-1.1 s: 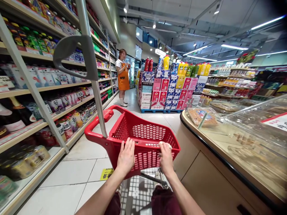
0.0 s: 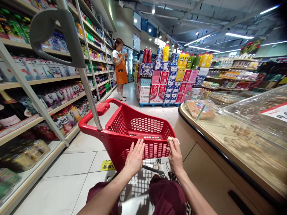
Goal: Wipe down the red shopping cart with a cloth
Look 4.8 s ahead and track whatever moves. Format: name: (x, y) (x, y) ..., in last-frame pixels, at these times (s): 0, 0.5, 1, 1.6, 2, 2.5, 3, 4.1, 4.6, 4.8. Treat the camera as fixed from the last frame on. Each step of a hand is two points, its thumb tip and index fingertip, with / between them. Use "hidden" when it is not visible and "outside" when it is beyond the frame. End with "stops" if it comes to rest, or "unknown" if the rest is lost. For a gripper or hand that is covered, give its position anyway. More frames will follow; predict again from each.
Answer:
off-white cloth: (173, 142) (162, 149) (154, 158) (144, 144) (140, 144) (133, 151) (122, 156) (126, 153) (145, 152) (150, 148)
left hand: (141, 158)/(145, 145) (141, 165)/(145, 151) (138, 167)/(141, 152) (131, 165)/(134, 150) (126, 165)/(129, 150) (120, 166)/(123, 151) (109, 167)/(111, 152) (111, 163)/(113, 148) (129, 162)/(132, 148) (135, 160)/(139, 146)
right hand: (172, 155)/(169, 145) (163, 158)/(157, 150) (156, 162)/(149, 156) (145, 157)/(140, 150) (142, 157)/(137, 151) (135, 160)/(128, 154) (123, 162)/(115, 157) (127, 159)/(120, 154) (146, 160)/(141, 153) (153, 157)/(147, 151)

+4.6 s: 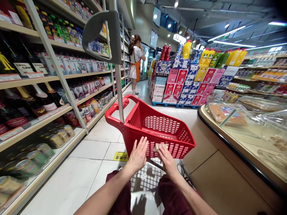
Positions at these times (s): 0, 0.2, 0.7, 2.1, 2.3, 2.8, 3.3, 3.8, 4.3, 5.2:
off-white cloth: (161, 148) (166, 144) (176, 152) (178, 155) (175, 144) (163, 141) (150, 146) (128, 133) (143, 134) (164, 134)
left hand: (145, 154)/(149, 141) (151, 153)/(156, 141) (163, 156)/(169, 146) (166, 156)/(172, 146) (161, 155)/(166, 143) (150, 155)/(155, 143) (134, 153)/(139, 141) (120, 152)/(123, 138) (122, 137)/(119, 125) (142, 138)/(144, 128)
right hand: (162, 155)/(157, 148) (168, 153)/(164, 146) (175, 156)/(173, 148) (180, 158)/(176, 150) (178, 155)/(176, 146) (165, 153)/(161, 145) (151, 151)/(146, 144) (134, 144)/(129, 136) unknown

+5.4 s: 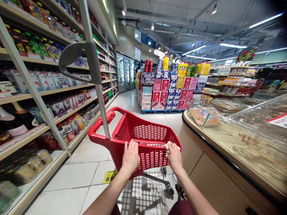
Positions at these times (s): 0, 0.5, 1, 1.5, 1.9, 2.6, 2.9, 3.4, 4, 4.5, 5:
off-white cloth: (169, 148) (164, 148) (173, 149) (173, 149) (170, 148) (165, 146) (151, 146) (156, 147) (133, 145) (112, 139) (109, 141)
left hand: (138, 155)/(138, 143) (141, 156)/(142, 143) (141, 157)/(142, 143) (141, 157)/(142, 144) (142, 157)/(143, 144) (135, 154)/(137, 141) (134, 155)/(136, 142) (128, 154)/(129, 140) (121, 155)/(123, 140) (103, 148)/(107, 135) (95, 146)/(101, 133)
right hand: (171, 152)/(167, 144) (172, 155)/(167, 144) (175, 155)/(171, 145) (174, 155)/(169, 144) (170, 154)/(166, 143) (164, 153)/(159, 143) (158, 155)/(152, 144) (155, 153)/(151, 142) (139, 154)/(133, 143) (117, 146)/(112, 136) (110, 142)/(104, 134)

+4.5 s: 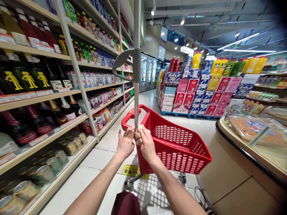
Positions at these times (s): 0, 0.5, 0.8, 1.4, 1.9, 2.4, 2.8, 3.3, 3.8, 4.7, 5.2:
red shopping cart: (166, 142) (165, 144) (161, 147) (163, 146) (166, 147) (167, 146) (165, 144) (164, 141) (163, 141) (161, 139) (162, 139)
off-white cloth: (140, 134) (138, 135) (134, 84) (134, 122) (136, 136) (140, 153) (143, 137) (181, 148) (208, 156) (193, 153) (180, 149)
left hand: (132, 141)/(135, 130) (125, 137)/(130, 126) (125, 139)/(130, 127) (125, 140)/(131, 128) (125, 140)/(131, 128) (124, 141)/(131, 128) (124, 139)/(131, 127) (148, 143)/(150, 132) (152, 147)/(154, 136) (157, 152)/(158, 139) (158, 154)/(159, 140)
right hand: (144, 141)/(140, 131) (139, 137)/(135, 128) (136, 103)/(128, 95) (137, 127)/(128, 122) (138, 148)/(131, 143) (140, 158)/(134, 155) (151, 142)/(146, 133) (183, 152)/(177, 142) (204, 163)/(199, 149) (198, 161)/(193, 147) (188, 159)/(182, 146)

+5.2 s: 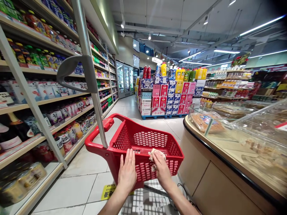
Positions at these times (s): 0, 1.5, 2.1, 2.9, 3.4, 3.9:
off-white cloth: (156, 156) (161, 160) (143, 155) (141, 160) (171, 157) (158, 156)
left hand: (134, 168)/(134, 152) (134, 170)/(136, 154) (126, 166)/(127, 150) unknown
right hand: (163, 164)/(157, 153) (163, 164)/(158, 152) (150, 163)/(144, 152) (141, 157)/(137, 152) (176, 164)/(171, 153) (166, 162)/(159, 152)

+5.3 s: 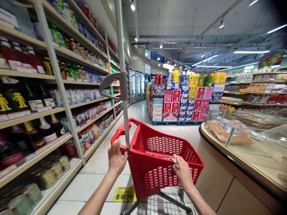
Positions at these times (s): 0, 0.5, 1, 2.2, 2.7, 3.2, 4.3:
red shopping cart: (157, 158) (156, 157) (151, 158) (157, 181) (166, 197) (155, 212) (145, 212)
off-white cloth: (176, 162) (138, 153) (146, 133) (151, 150) hidden hidden (142, 182)
left hand: (126, 152)/(126, 143) (127, 154)/(127, 146) (140, 162)/(142, 154) (155, 146)/(153, 143) unknown
right hand: (176, 165)/(171, 154) (140, 158)/(135, 148) (143, 143)/(134, 139) (182, 154)/(179, 141) (205, 164)/(200, 151) (196, 189)/(187, 164) (182, 185)/(179, 164)

